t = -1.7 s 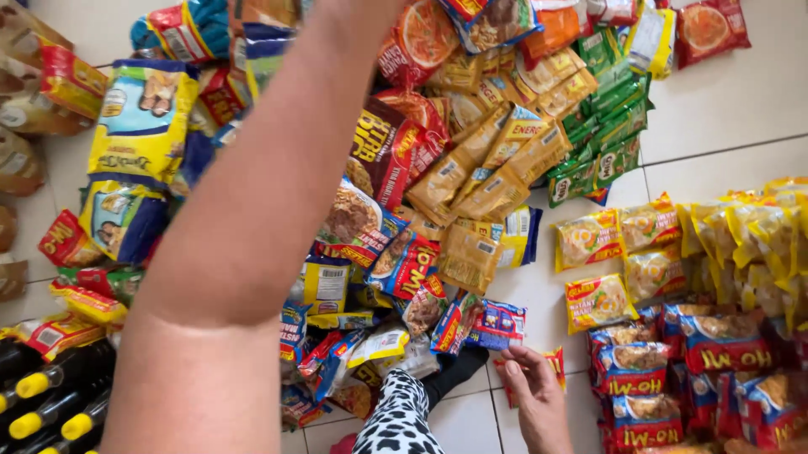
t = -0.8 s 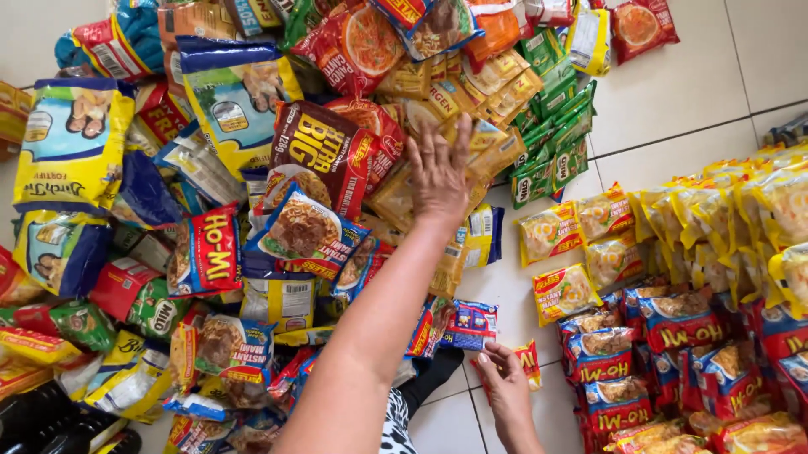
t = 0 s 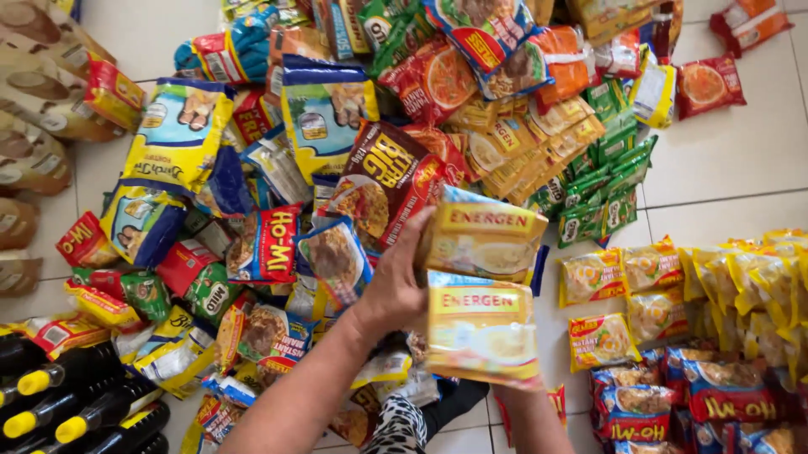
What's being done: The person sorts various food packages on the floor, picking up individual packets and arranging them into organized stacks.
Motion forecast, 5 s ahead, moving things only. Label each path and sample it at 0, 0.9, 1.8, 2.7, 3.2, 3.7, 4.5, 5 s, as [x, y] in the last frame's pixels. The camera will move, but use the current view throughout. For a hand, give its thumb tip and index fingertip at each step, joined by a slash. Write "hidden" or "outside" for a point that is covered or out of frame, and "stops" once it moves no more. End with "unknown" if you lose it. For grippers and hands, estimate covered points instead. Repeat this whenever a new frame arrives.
dark red Extra Big noodle packet: [385, 183] [385, 183] [443, 202] [586, 228] hidden hidden hidden hidden
red and blue Ho-Mi packet: [413, 295] [413, 295] [413, 295] [413, 295] [413, 295] [439, 324] [482, 374] [494, 382]
blue Payless packet with white back: [435, 331] [435, 331] [435, 331] [435, 331] [435, 331] [437, 335] [441, 342] [454, 352]
blue Payless instant mami packet: [337, 261] [337, 261] hidden hidden hidden [375, 324] [382, 334] [382, 334]
right hand: [485, 331]/[489, 292] [459, 342]/[445, 331] [467, 365]/[458, 353] [494, 392]/[485, 381] [501, 395]/[494, 384] [468, 394]/[481, 362] [478, 385]/[491, 372] [494, 397]/[487, 372]

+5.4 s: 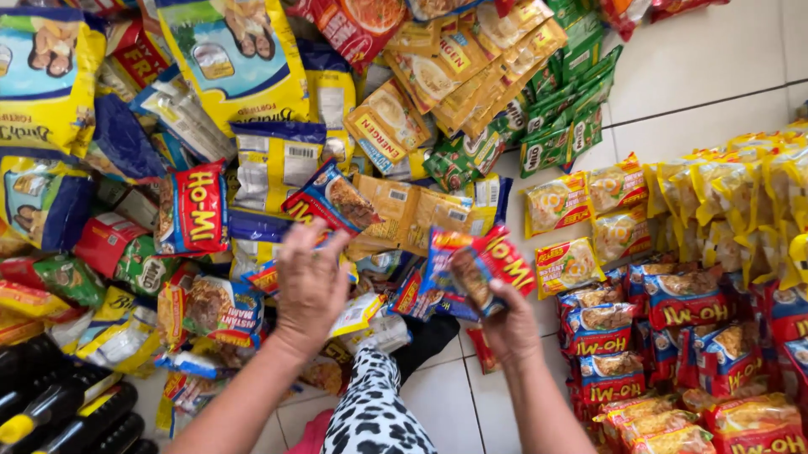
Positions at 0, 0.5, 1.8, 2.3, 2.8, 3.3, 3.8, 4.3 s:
red and blue Ho-Mi packet: [492, 267] [431, 283] [710, 32] stops
blue Payless packet with white back: [448, 261] [396, 258] [661, 111] stops
yellow Payless noodle packet: [357, 313] hidden hidden [368, 305] [414, 290] [428, 301] [459, 288] [473, 288]
blue Payless noodle packet: [427, 285] [427, 285] [427, 285] [416, 283] [423, 282] [430, 282] [436, 281] [398, 284]
left hand: [348, 267]/[342, 235] [383, 292]/[379, 261] [373, 306]/[379, 281] [349, 339]/[370, 307] [401, 341]/[424, 323] [403, 324]/[390, 292] [391, 330]/[391, 290] [386, 262]/[398, 257]
right hand: [495, 283]/[487, 266] [443, 299]/[423, 269] [561, 211]/[586, 193] [429, 320]/[441, 290] [511, 342]/[546, 350] [483, 324]/[499, 318] [450, 313]/[468, 285] [478, 306]/[489, 285]

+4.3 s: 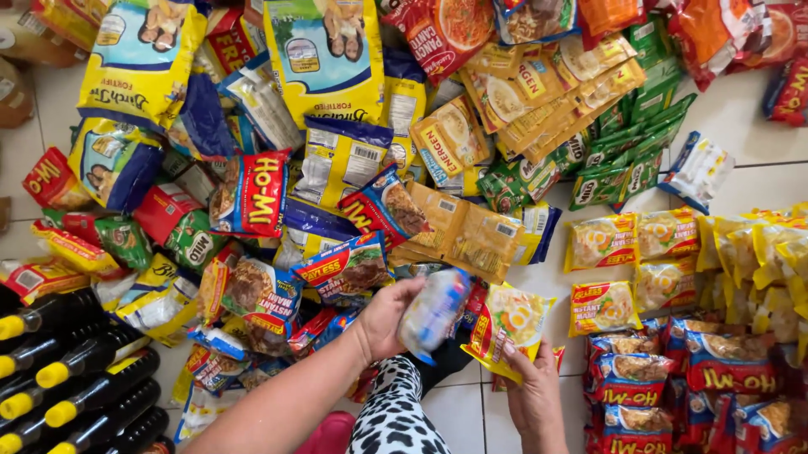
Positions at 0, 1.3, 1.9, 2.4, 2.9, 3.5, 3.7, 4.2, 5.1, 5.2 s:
yellow Payless noodle packet: [509, 328] [466, 393] outside outside outside outside outside outside outside outside
blue Payless noodle packet: [434, 311] [481, 210] stops
red Ho-Mi noodle packet: [212, 290] [212, 290] [195, 320] [196, 297] outside [241, 386] [292, 309] [367, 297] stops
left hand: [427, 286]/[437, 284] [355, 357]/[361, 341] [265, 335]/[238, 311] [191, 335]/[158, 310] outside outside [238, 356]/[228, 352] [204, 360]/[191, 353] [209, 346]/[198, 340] [219, 370]/[207, 370]
right hand: [509, 347]/[521, 327] [486, 420]/[511, 369] outside/[375, 448] outside/[361, 406] outside/[336, 436] outside/[357, 446] outside/[399, 421] outside outside/[283, 421] outside/[277, 421]

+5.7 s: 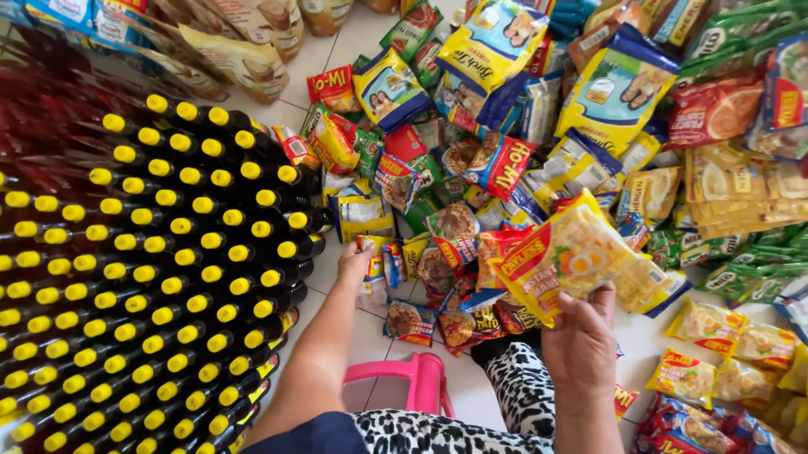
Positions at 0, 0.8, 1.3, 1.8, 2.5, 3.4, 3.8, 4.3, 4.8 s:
yellow Payless noodle packet: [566, 259] [636, 287] [644, 294] [638, 293] [584, 281] [777, 355] [777, 421] [723, 402] [722, 386]
red Ho-Mi noodle packet: [374, 259] [509, 254] [496, 241] [561, 222] [598, 225] stops
left hand: [373, 245]/[373, 245] [493, 277]/[517, 268] [484, 244]/[455, 225] [539, 235]/[511, 203] [524, 265]/[536, 253] [684, 345]/[677, 321] [699, 399]/[696, 377] [682, 391]/[677, 372] [674, 377]/[669, 359]
right hand: [565, 301]/[594, 261] [596, 311]/[650, 280] [607, 324]/[655, 284] [603, 319]/[651, 283] [585, 292]/[606, 278] [751, 374]/[758, 364] [711, 443]/[722, 437] [660, 417]/[670, 420] [667, 405]/[679, 411]

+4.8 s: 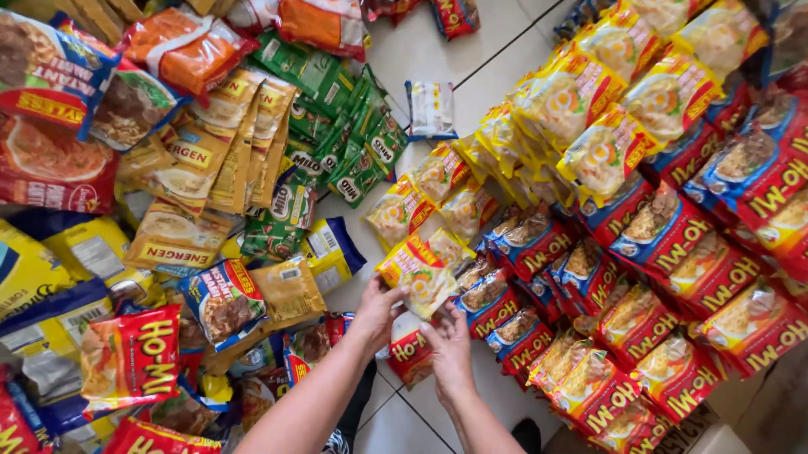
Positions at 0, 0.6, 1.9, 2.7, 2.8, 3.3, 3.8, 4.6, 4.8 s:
yellow Payless noodle packet: [418, 275] [466, 209] [476, 215] hidden hidden hidden hidden hidden hidden
yellow Payless noodle packet: [451, 250] [451, 250] [443, 277] [503, 208] [506, 207] [506, 207] [506, 207] hidden hidden
yellow Payless noodle packet: [399, 212] [399, 212] [399, 212] [399, 212] [399, 212] [409, 227] [449, 228] [503, 225] [506, 226]
left hand: [407, 289]/[397, 269] [456, 214]/[452, 190] [413, 272]/[421, 268] [463, 227]/[474, 204] [441, 223]/[448, 193] [391, 239]/[385, 213] [428, 239]/[421, 219] [486, 229]/[484, 208] [477, 220]/[474, 210]
right hand: [423, 326]/[442, 302] [447, 312]/[452, 298] [447, 293]/[454, 259] [461, 274]/[486, 250] [459, 277]/[479, 254] [463, 269]/[478, 252] [440, 272]/[443, 261] [483, 261]/[491, 255] [484, 256]/[502, 236]

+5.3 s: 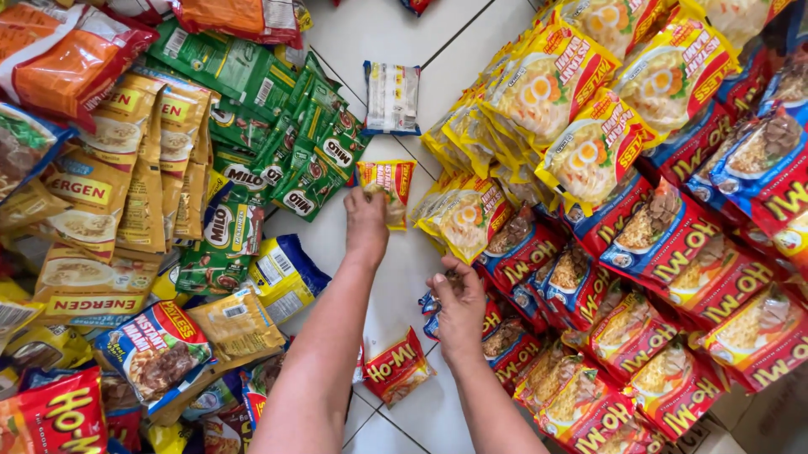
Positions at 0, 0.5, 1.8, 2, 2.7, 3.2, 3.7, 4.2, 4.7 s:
red Ho-Mi noodle packet: [396, 368] [396, 368] [396, 368] [396, 368] [398, 357] [415, 401] outside [673, 447] [675, 422]
yellow Payless noodle packet: [385, 192] [469, 221] [478, 212] stops
left hand: [381, 214]/[384, 196] [436, 248]/[435, 233] [352, 318]/[352, 295] [320, 353]/[321, 337] [327, 369]/[341, 333] [382, 412]/[380, 379] outside outside outside/[694, 435]
right hand: [437, 278]/[444, 261] [448, 272]/[478, 245] [413, 351]/[431, 319] [411, 384]/[428, 355] [396, 375]/[409, 370] [417, 443]/[435, 412] outside outside outside

